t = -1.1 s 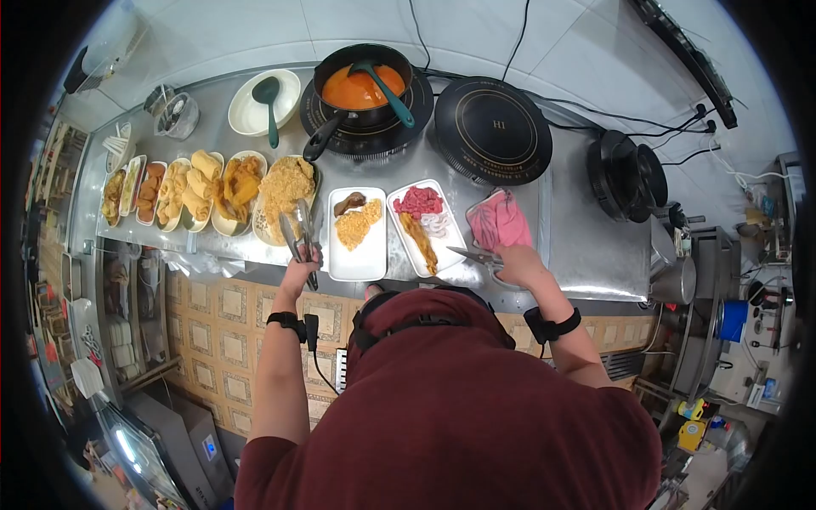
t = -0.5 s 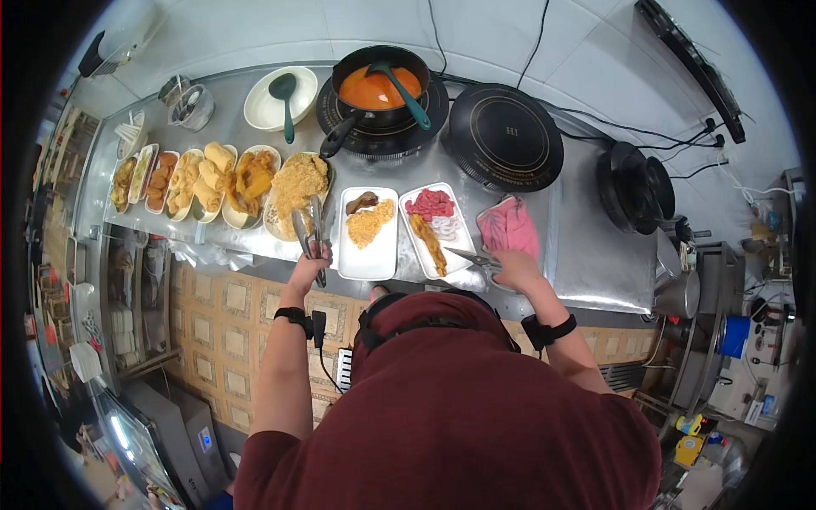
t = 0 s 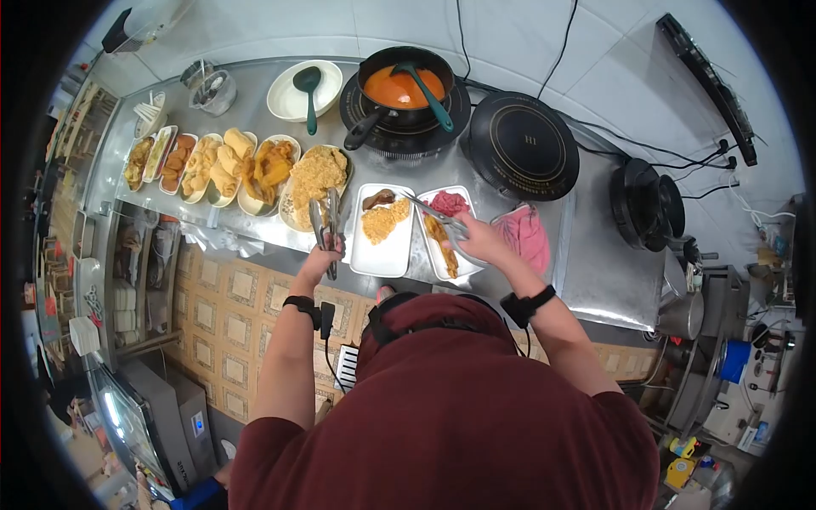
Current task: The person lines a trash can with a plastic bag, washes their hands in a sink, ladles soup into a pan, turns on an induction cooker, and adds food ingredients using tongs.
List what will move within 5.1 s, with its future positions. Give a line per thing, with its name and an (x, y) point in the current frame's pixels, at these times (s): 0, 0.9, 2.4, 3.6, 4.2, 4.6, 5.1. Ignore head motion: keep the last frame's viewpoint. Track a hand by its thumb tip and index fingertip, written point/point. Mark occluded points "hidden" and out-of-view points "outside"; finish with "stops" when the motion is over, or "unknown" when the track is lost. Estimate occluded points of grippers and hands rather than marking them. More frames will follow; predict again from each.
metal tongs: (326, 227) (326, 227) (317, 230) (323, 433) (327, 377) (331, 388) (334, 389)
metal kitchen scissors: (436, 214) (519, 245) stops
left hand: (341, 258)/(339, 246) (341, 257)/(338, 246) (337, 257)/(335, 248) (346, 435)/(349, 440) (341, 390)/(346, 400) (350, 399)/(348, 406) (347, 395)/(347, 403)
right hand: (446, 246)/(459, 222) (525, 266)/(527, 250) (512, 260)/(522, 252) (512, 262)/(525, 246) (512, 267)/(525, 252) (517, 267)/(529, 249) (518, 269)/(531, 248)

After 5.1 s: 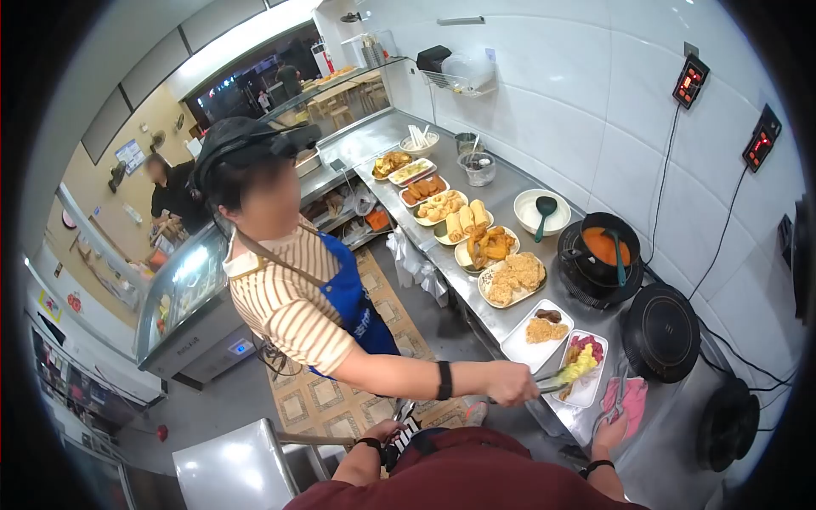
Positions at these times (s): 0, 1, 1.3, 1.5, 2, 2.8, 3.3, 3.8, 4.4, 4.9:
metal tongs: (403, 414) (377, 431) (385, 429) (390, 426) (389, 426) (402, 404) (382, 420) (388, 414) (389, 417) (399, 395)
left hand: (406, 427)/(400, 431) (386, 447)/(381, 453) (391, 443)/(385, 448) (396, 444)/(389, 448) (395, 445)/(389, 449) (407, 421)/(400, 425) (389, 436)/(385, 441) (392, 432)/(389, 436) (393, 434)/(391, 437) (402, 409)/(395, 410)
right hand: (607, 421)/(626, 409) (597, 405)/(620, 382) (594, 403)/(617, 381) (596, 402)/(619, 381) (603, 404)/(623, 387) (608, 419)/(624, 409) (606, 407)/(635, 389) (605, 404)/(630, 387) (605, 404)/(621, 391) (619, 422)/(636, 413)

